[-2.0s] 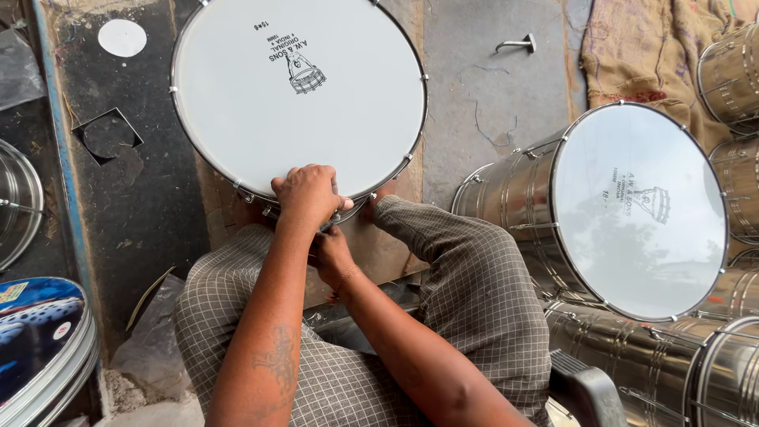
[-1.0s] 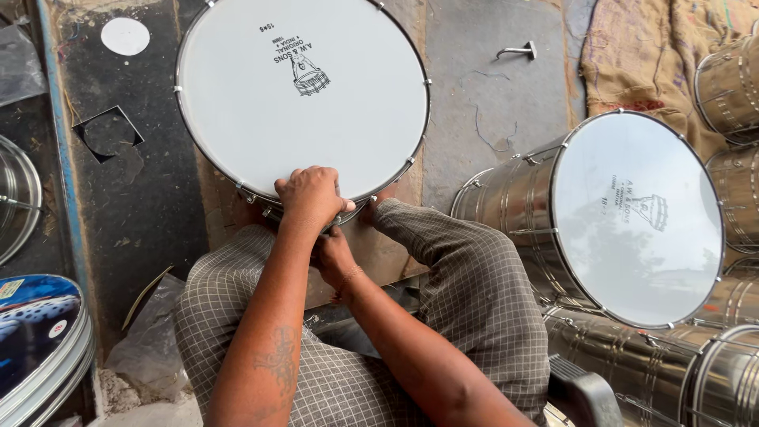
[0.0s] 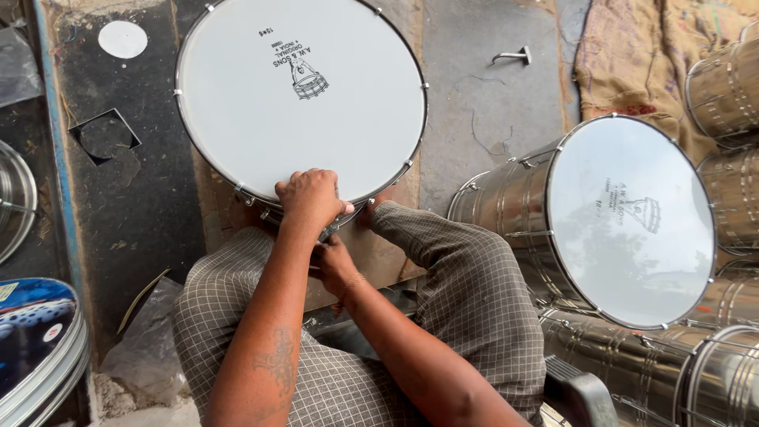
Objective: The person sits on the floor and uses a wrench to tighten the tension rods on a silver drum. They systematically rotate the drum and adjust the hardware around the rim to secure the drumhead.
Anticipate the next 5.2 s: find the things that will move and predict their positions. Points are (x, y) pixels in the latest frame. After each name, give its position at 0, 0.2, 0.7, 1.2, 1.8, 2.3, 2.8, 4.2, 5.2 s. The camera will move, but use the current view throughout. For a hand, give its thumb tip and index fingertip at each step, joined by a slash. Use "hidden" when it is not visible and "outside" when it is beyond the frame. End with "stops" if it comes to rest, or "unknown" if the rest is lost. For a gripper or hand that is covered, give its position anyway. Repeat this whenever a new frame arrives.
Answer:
silver drum with white drumhead: (301, 107) (303, 107) (301, 97) (302, 108) (299, 106) (304, 109) (303, 106) (309, 110) (323, 124)
small metal wrench: (324, 237) (334, 233) (358, 224) (357, 228) (355, 233) (360, 228) (365, 223) (389, 196) (329, 260)
left hand: (353, 211)/(332, 194) (352, 210)/(332, 197) (353, 206)/(332, 188) (352, 210)/(332, 194) (355, 213)/(333, 196) (354, 211)/(334, 195) (355, 209)/(334, 191) (219, 149)/(210, 158) (340, 233)/(319, 206)
right hand: (311, 240)/(313, 235) (307, 226)/(302, 221) (359, 236)/(356, 238) (299, 219)/(297, 210) (359, 241)/(359, 245) (310, 230)/(311, 221) (367, 228)/(364, 223) (390, 195)/(385, 195) (323, 272)/(324, 269)

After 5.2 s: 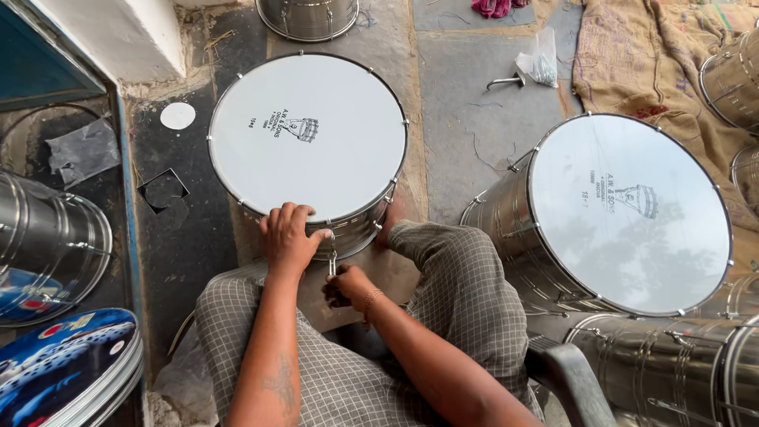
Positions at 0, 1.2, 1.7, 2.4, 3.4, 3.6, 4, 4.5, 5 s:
small metal wrench: (332, 268) (332, 263) (336, 254) (330, 246) (329, 246) (347, 244) (333, 261) (349, 239) (328, 254)
right hand: (327, 278)/(329, 277) (328, 270)/(329, 268) (332, 258)/(333, 257) (310, 245)/(313, 238) (316, 249)/(315, 247) (349, 256)/(350, 257) (333, 265)/(329, 265) (354, 246)/(354, 251) (317, 259)/(318, 252)

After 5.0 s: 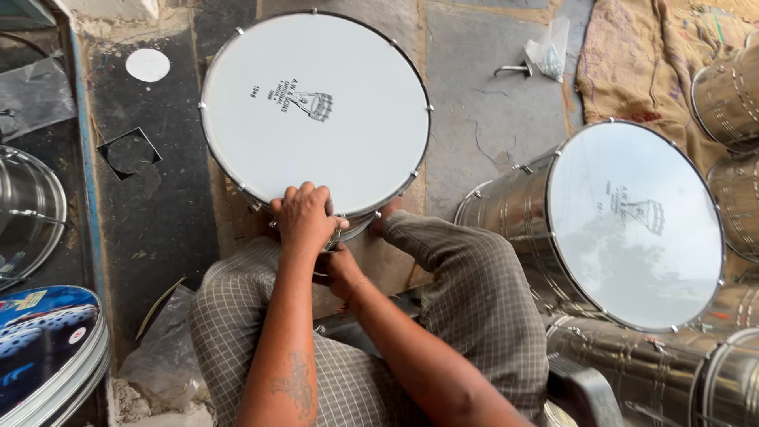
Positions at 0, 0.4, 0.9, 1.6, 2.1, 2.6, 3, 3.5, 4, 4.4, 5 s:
small metal wrench: (330, 244) (355, 235) (333, 254) (360, 226) (334, 238) (362, 230) (335, 237) (362, 232) (334, 239) (338, 238) (341, 256)
right hand: (317, 250)/(318, 242) (364, 226)/(365, 222) (324, 265)/(325, 261) (358, 243)/(360, 247) (312, 232)/(312, 222) (366, 236)/(364, 239) (309, 239)/(306, 233) (363, 240)/(367, 245) (307, 238)/(306, 230) (329, 245)/(326, 248) (336, 267)/(335, 264)

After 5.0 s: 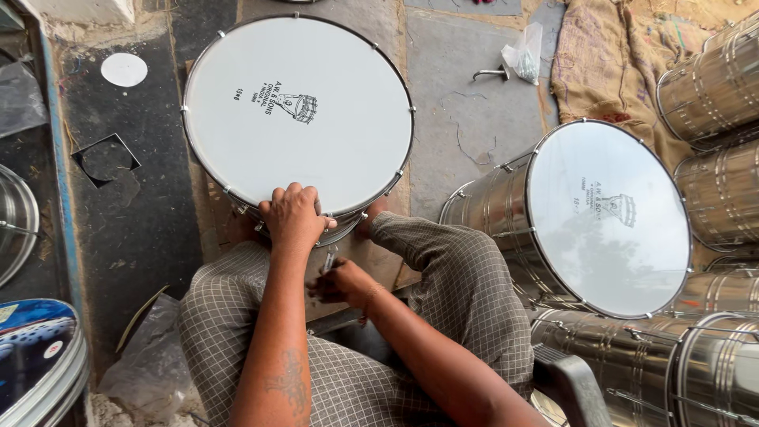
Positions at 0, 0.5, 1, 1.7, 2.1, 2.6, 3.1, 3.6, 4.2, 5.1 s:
silver drum with white drumhead: (298, 123) (299, 121) (303, 128) (322, 152) (332, 159) (316, 137) (317, 132) (313, 135) (316, 131) (318, 125)
small metal wrench: (328, 260) (319, 244) (354, 248) (438, 165) (379, 239) (319, 258) (330, 247) (325, 260) (336, 248) (320, 251)
left hand: (336, 226)/(315, 213) (334, 224)/(313, 213) (300, 179)/(269, 160) (332, 235)/(317, 240) (346, 255)/(308, 190) (333, 233)/(317, 223) (340, 233)/(319, 226) (340, 231)/(323, 223) (342, 230)/(328, 223) (342, 237)/(321, 225)
right hand: (323, 271)/(322, 268) (301, 247)/(298, 245) (352, 251)/(355, 257) (426, 159)/(426, 172) (377, 234)/(374, 230) (311, 270)/(309, 269) (338, 251)/(336, 249) (315, 270)/(311, 268) (342, 261)/(339, 264) (312, 239)/(304, 252)

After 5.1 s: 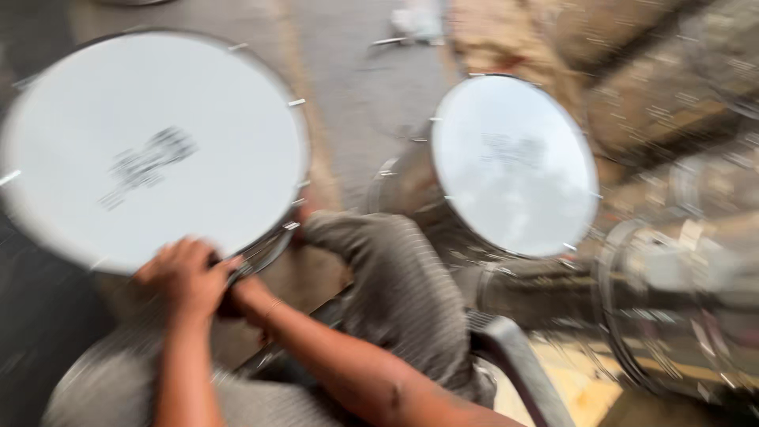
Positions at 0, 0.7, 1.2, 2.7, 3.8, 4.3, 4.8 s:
small metal wrench: (237, 278) (243, 290) (241, 278) (253, 267) (259, 255) (236, 278) (263, 256)
right hand: (224, 267)/(220, 283) (237, 302)/(233, 300) (232, 286)/(231, 275) (259, 274)/(260, 279) (267, 261)/(274, 266) (219, 296)/(218, 288) (273, 265)/(273, 264)

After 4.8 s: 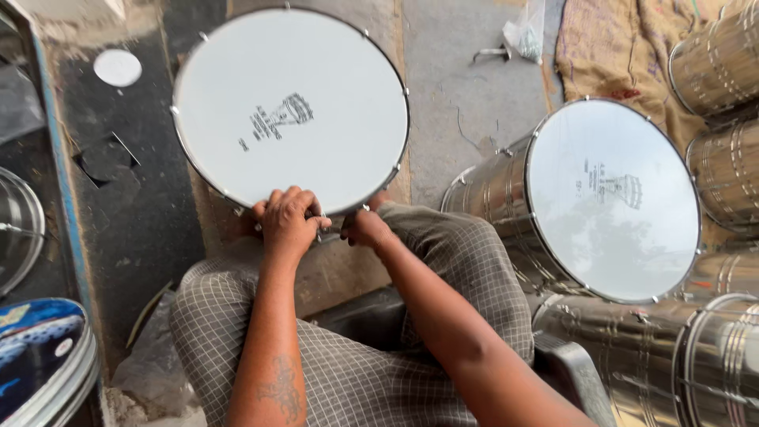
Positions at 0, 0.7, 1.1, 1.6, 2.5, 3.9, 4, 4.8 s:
silver drum with white drumhead: (291, 121) (288, 120) (290, 119) (289, 123) (300, 127) (302, 131) (307, 126) (296, 121)
small metal wrench: (338, 230) (322, 235) (342, 225) (321, 237) (395, 186) (348, 260) (337, 255) (336, 228)
left hand: (333, 224)/(315, 219) (330, 222)/(313, 215) (332, 220)/(315, 213) (330, 220)/(313, 214) (272, 213)/(247, 210) (336, 234)/(307, 174) (336, 242)/(314, 176) (335, 223)/(311, 216)
right hand: (345, 241)/(345, 240) (302, 237)/(301, 233) (346, 233)/(351, 233) (298, 243)/(299, 236) (374, 189)/(383, 190) (346, 270)/(345, 272) (335, 269)/(330, 273) (343, 235)/(342, 241)

